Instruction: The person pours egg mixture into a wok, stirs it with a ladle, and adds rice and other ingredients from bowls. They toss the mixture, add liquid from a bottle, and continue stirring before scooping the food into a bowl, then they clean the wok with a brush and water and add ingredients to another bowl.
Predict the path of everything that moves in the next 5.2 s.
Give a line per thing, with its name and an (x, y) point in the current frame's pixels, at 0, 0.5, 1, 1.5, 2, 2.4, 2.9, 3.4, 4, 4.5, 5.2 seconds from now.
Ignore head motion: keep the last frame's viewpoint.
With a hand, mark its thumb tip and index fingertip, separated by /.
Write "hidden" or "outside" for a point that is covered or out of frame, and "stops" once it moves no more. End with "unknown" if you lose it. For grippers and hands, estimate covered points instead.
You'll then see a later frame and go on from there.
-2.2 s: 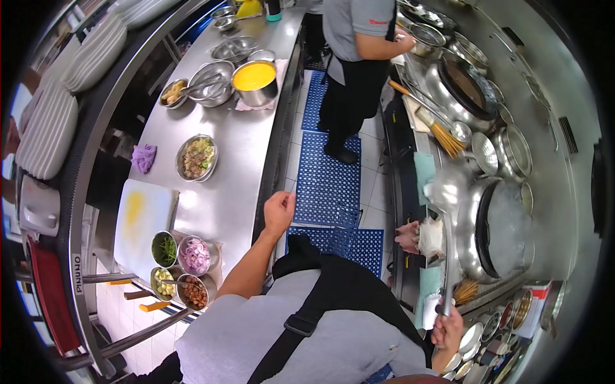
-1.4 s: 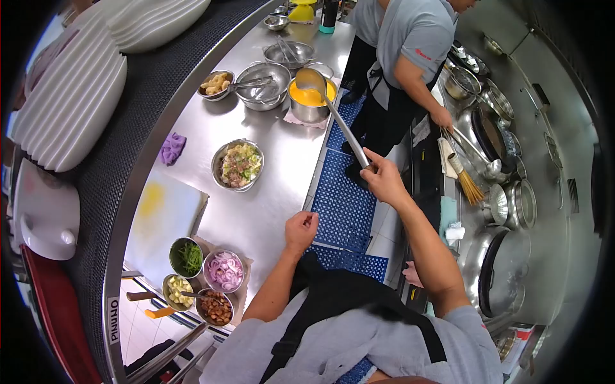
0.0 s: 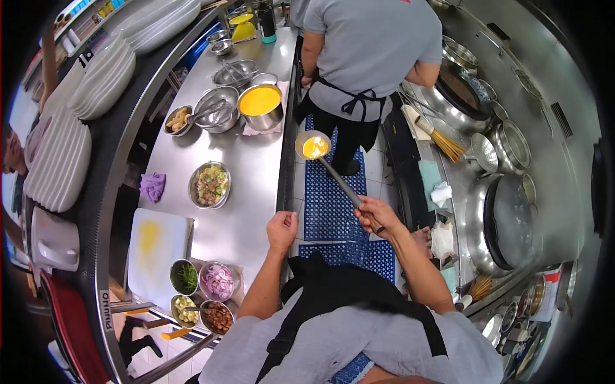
long steel ladle with wooden grip: (341, 182) (436, 222) (514, 257) (511, 250) (508, 239) (511, 246) (511, 244) (517, 252) (536, 260) (534, 261) (512, 248)
black wok with loop handles: (511, 221) (511, 221) (511, 221) (511, 221) (511, 221) (511, 221) (511, 221) (516, 226) (521, 226) (524, 223) (526, 224)
left hand: (294, 213)/(292, 216) (320, 270)/(314, 274) (336, 254)/(334, 259) (331, 249)/(328, 252) (356, 215)/(354, 218) (340, 226)/(335, 229) (439, 208)/(435, 208) (504, 239)/(499, 235) (510, 245)/(507, 244) (508, 237)/(508, 237) (481, 240)/(481, 240)
right hand: (361, 205)/(354, 199) (457, 270)/(448, 254) (503, 278)/(508, 268) (500, 268)/(505, 262) (501, 256)/(502, 253) (501, 262)/(503, 258) (499, 258)/(504, 256) (502, 276)/(508, 270) (514, 282)/(521, 279) (514, 282)/(519, 281) (503, 269)/(504, 266)

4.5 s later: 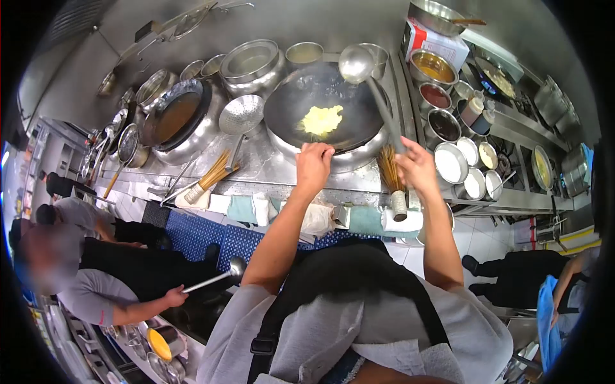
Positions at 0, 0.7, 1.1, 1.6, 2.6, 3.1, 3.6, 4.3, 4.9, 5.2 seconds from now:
long steel ladle with wooden grip: (381, 108) (353, 132) (347, 137) (378, 141) (377, 123) (351, 131) (345, 129) (345, 136) (348, 116) (350, 122)
shallow steel ingredient bowl: outside outside outside outside outside outside outside outside (187, 360) (202, 217)
left hand: (330, 151)/(330, 149) (318, 200)/(319, 197) (330, 143)/(327, 142) (341, 143)/(337, 145) (332, 149)/(326, 153) (307, 235)/(300, 227) (236, 383)/(237, 378) outside (206, 372)/(212, 368) (207, 246)/(208, 245)
right hand: (396, 157)/(401, 139) (374, 159)/(372, 148) (377, 171)/(373, 152) (431, 175)/(419, 152) (390, 175)/(392, 152) (366, 162)/(365, 148) (358, 164)/(359, 146) (354, 179)/(354, 164) (361, 154)/(361, 137) (378, 154)/(374, 133)

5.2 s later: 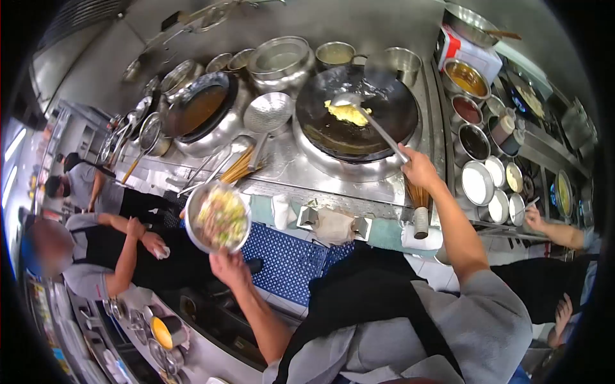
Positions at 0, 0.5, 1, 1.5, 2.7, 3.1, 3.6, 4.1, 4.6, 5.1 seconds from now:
long steel ladle with wooden grip: (380, 132) (398, 142) (409, 139) (384, 148) (386, 163) (386, 152) (383, 143) (372, 156) (353, 152) (338, 139)
shallow steel ingredient bowl: (218, 217) (322, 91) (332, 102) (244, 216) hidden hidden hidden hidden hidden hidden
small metal seasoning spoon: (528, 206) (528, 206) (528, 206) hidden (533, 207) (524, 213) (523, 183) (515, 184) (527, 167) (537, 185)
left hand: (220, 247)/(222, 247) (315, 108)/(315, 112) (325, 116)/(324, 117) (255, 237)/(259, 237) (356, 198)/(356, 197) (395, 170)/(391, 172) (395, 179)/(392, 173) (383, 191)/(381, 186) (363, 190)/(359, 188) (350, 184)/(346, 179)
right hand: (406, 168)/(403, 145) (427, 191)/(427, 169) (434, 211)/(434, 189) (406, 175)/(398, 181) (516, 213)/(522, 213) (531, 206)/(530, 207) (533, 187)/(531, 187) (527, 187)/(524, 188) (531, 163)/(528, 163) (544, 184)/(541, 183)

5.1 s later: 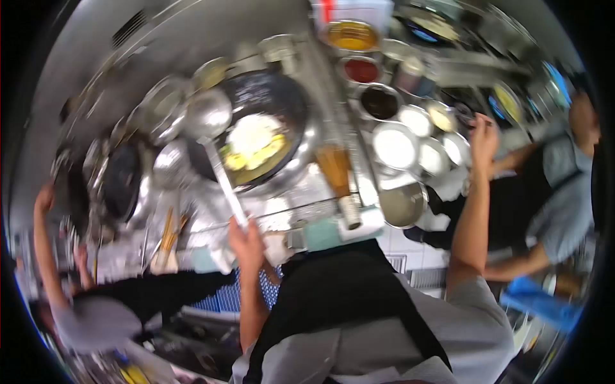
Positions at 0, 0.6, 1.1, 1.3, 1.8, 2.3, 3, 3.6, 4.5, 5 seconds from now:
long steel ladle with wooden grip: (223, 180) (251, 182) (240, 187) (239, 186) (235, 196) (240, 189) (261, 175) (236, 128) (205, 122) (196, 150)
black wok with loop handles: (250, 128) (250, 128) (250, 128) (250, 128) (250, 128) (250, 128) (250, 128) (250, 128) (241, 156) (235, 147)
small metal seasoning spoon: (471, 118) (466, 148) (470, 145) (450, 112) (448, 151) (442, 157) (459, 152) hidden hidden hidden
left hand: (251, 220)/(247, 215) (272, 210)/(269, 207) (263, 220)/(261, 216) (262, 216)/(260, 212) (257, 225)/(253, 221) (262, 218)/(259, 215) (273, 188)/(277, 188) (251, 232)/(259, 220) (247, 235)/(244, 243) (225, 220)/(222, 230)
right hand: (479, 116)/(475, 115) (477, 148)/(475, 148) (484, 147)/(482, 148) (450, 106)/(444, 104) (462, 151)/(460, 152) (459, 157)/(456, 157) (454, 157)/(462, 157) (221, 76)/(238, 96) (168, 60)/(181, 71) (166, 86)/(178, 101)

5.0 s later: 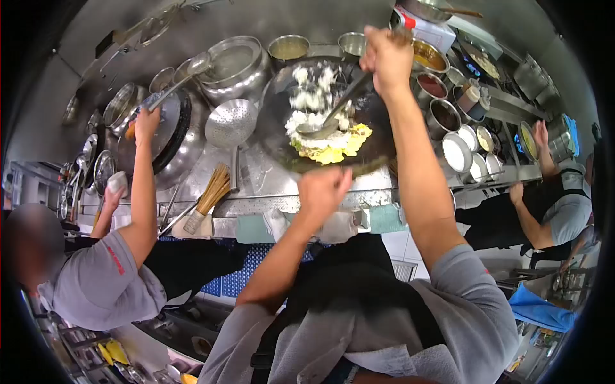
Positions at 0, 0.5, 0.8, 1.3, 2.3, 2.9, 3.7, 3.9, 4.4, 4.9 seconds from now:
long steel ladle with wooden grip: (349, 96) (361, 91) (350, 99) (356, 94) (370, 64) (384, 93) (373, 85) (363, 87) (374, 76) (369, 69)
black wok with loop handles: (327, 117) (326, 114) (326, 114) (325, 114) (324, 105) (328, 124) (329, 122) (328, 111) (326, 105) (326, 104)
left hand: (352, 174)/(340, 185) (357, 170)/(344, 180) (358, 164)/(346, 176) (358, 169)/(349, 180) (351, 149)/(342, 156) (382, 182)/(367, 196) (365, 193)/(356, 197) (360, 170)/(352, 178) (351, 152)/(342, 155) (351, 153)/(340, 157)
right hand: (367, 28)/(378, 46) (369, 34)/(378, 50) (372, 37)/(383, 56) (384, 20)/(391, 38) (385, 10)/(395, 25) (406, 22)/(416, 40) (421, 22)/(424, 42) (385, 25)/(393, 39) (380, 23)/(388, 39) (368, 8)/(376, 21)

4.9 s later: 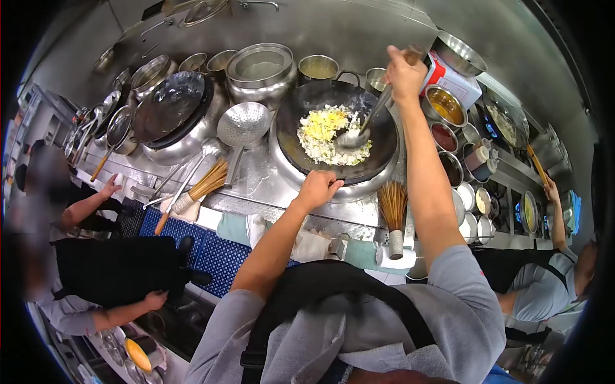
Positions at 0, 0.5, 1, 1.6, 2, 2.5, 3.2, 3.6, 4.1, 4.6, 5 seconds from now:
long steel ladle with wooden grip: (377, 108) (378, 114) (369, 120) (374, 115) (360, 114) (359, 108) (370, 130) (384, 142) (372, 135) (383, 119) (387, 107)
black wok with loop handles: (336, 131) (332, 153) (333, 152) (334, 140) (332, 132) (332, 131) (334, 131) (348, 137) (337, 139) (335, 154) (334, 149)
left hand: (342, 183)/(332, 184) (344, 222)/(330, 228) (339, 223)/(324, 232) (346, 199)/(332, 208) (343, 182)/(332, 185) (343, 182)/(332, 186) (343, 184)/(334, 187) (353, 188)/(340, 195) (349, 201)/(337, 204) (343, 233)/(328, 237) (345, 223)/(331, 227)
right hand: (390, 48)/(396, 62) (399, 58)/(406, 74) (403, 62)/(408, 84) (396, 65)/(401, 82) (378, 66)/(381, 81) (378, 63)/(382, 77) (379, 72)/(381, 89) (391, 86)/(392, 107) (396, 88)/(395, 104) (420, 78)/(421, 98) (425, 61)/(426, 81)

